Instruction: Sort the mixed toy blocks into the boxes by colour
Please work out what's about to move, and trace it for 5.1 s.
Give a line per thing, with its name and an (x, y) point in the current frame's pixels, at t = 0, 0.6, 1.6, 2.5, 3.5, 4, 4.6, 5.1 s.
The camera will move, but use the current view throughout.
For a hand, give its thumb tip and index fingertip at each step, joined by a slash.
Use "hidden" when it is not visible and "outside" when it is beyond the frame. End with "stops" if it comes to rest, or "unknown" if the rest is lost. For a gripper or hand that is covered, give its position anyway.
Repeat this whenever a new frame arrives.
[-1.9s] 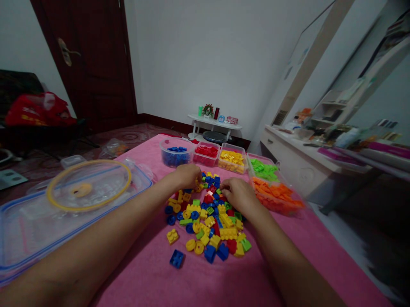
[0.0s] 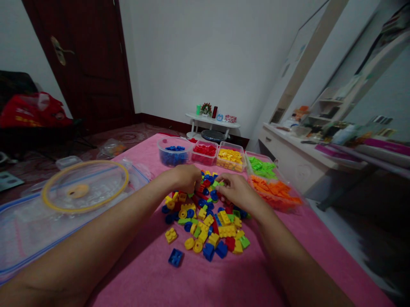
small green blocks: (218, 183) (217, 175) (265, 156) hidden hidden hidden hidden hidden
blue square block: (176, 258) (176, 258) (176, 258) (178, 250) hidden hidden hidden hidden
pile of mixed toy blocks: (208, 217) (208, 217) (208, 217) (204, 206) (206, 202) stops
handful of blue blocks: hidden hidden hidden hidden hidden hidden (212, 175) (203, 158)
left hand: (190, 190)/(198, 191) (215, 167)/(215, 163) (206, 171)/(208, 170) (195, 160)/(196, 160) (200, 171)/(201, 169) (212, 173)/(210, 171) (211, 161)/(217, 168) (210, 151)/(210, 152)
right hand: (217, 188)/(214, 185) (221, 174)/(218, 171) (266, 153)/(268, 150) (176, 272)/(163, 255) (219, 183)/(217, 178) (223, 185)/(220, 179) (224, 168)/(224, 162) (222, 164)/(222, 160)

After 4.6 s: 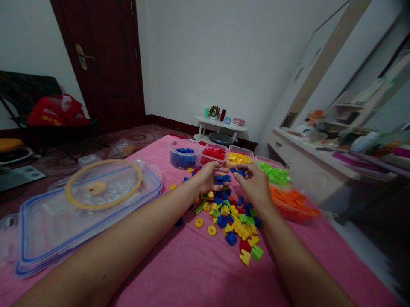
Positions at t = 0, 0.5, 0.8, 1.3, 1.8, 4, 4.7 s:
handful of blue blocks: (223, 179) (215, 162) hidden hidden hidden hidden hidden
left hand: (223, 165)/(228, 172) (222, 155)/(221, 156) (201, 144)/(200, 141) (197, 171)/(199, 172) (193, 181)/(204, 183) unknown
right hand: (236, 173)/(236, 166) (236, 169)/(235, 164) (234, 171)/(232, 167) (228, 179)/(223, 178) (227, 181)/(222, 181) (241, 168)/(239, 163) (235, 177)/(231, 174)

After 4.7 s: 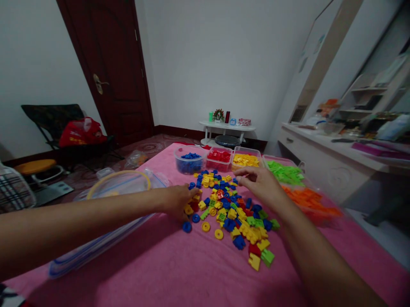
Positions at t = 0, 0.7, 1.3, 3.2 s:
left hand: (189, 226)/(201, 193) (207, 175)/(208, 172) (205, 184)/(204, 180) (229, 170)/(230, 176)
right hand: (238, 178)/(233, 176) (237, 187)/(232, 186) (231, 199)/(231, 198) (232, 180)/(232, 176)

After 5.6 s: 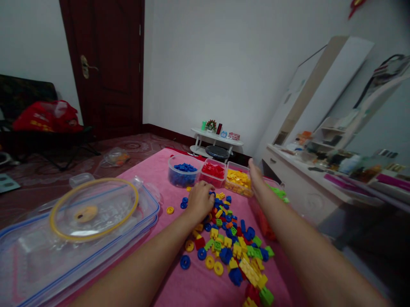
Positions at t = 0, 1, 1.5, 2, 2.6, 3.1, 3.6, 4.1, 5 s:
pile of mixed toy blocks: (226, 239) (226, 239) (226, 239) (226, 239) (226, 239) (218, 234) (223, 246) stops
left hand: (212, 195)/(214, 191) (195, 165)/(200, 163) (193, 162)/(199, 160) (197, 167)/(203, 165) (213, 188)/(218, 186) (206, 194)/(209, 191) (208, 197)/(210, 198) (221, 215)/(218, 206) (219, 186)/(222, 196)
right hand: (248, 161)/(243, 166) (193, 191)/(194, 189) (188, 188)/(191, 191) unknown

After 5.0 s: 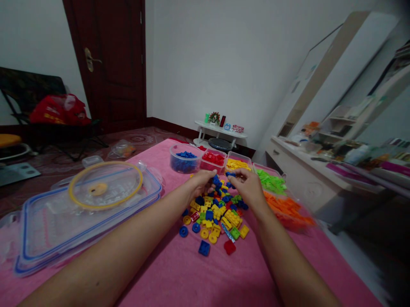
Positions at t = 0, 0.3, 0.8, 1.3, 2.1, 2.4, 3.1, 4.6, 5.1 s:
left hand: (217, 170)/(220, 179) (218, 170)/(224, 180) (203, 144)/(203, 144) (210, 167)/(208, 169) (216, 188)/(218, 184) (204, 189)/(211, 187) (220, 176)/(216, 181) (212, 178)/(213, 179) (220, 195)/(224, 193)
right hand: (229, 178)/(230, 178) (224, 175)/(226, 170) (235, 171)/(235, 168) (233, 177)/(231, 174) (234, 224)/(233, 212) (232, 201)/(227, 196) (224, 215)/(221, 208) (239, 163)/(244, 158) (227, 186)/(227, 186)

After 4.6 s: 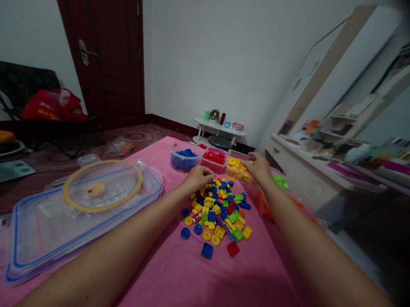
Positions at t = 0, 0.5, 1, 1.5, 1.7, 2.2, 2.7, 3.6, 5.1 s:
thin yellow block: hidden hidden (226, 185) (231, 179) (229, 178) (234, 174) (240, 161) hidden hidden
left hand: (214, 177)/(215, 178) (222, 194)/(227, 193) (221, 184)/(221, 182) (198, 206)/(200, 199) (211, 190)/(208, 187) (223, 177)/(215, 181) (202, 177)/(202, 177) (200, 190)/(203, 186) (189, 195)/(194, 191)
right hand: (241, 162)/(246, 156) (229, 185)/(229, 185) (222, 189)/(221, 190) (225, 183)/(224, 182) (225, 181)/(223, 181) (228, 176)/(228, 175) (235, 164)/(237, 164) (218, 181)/(213, 177) (212, 193)/(208, 188)

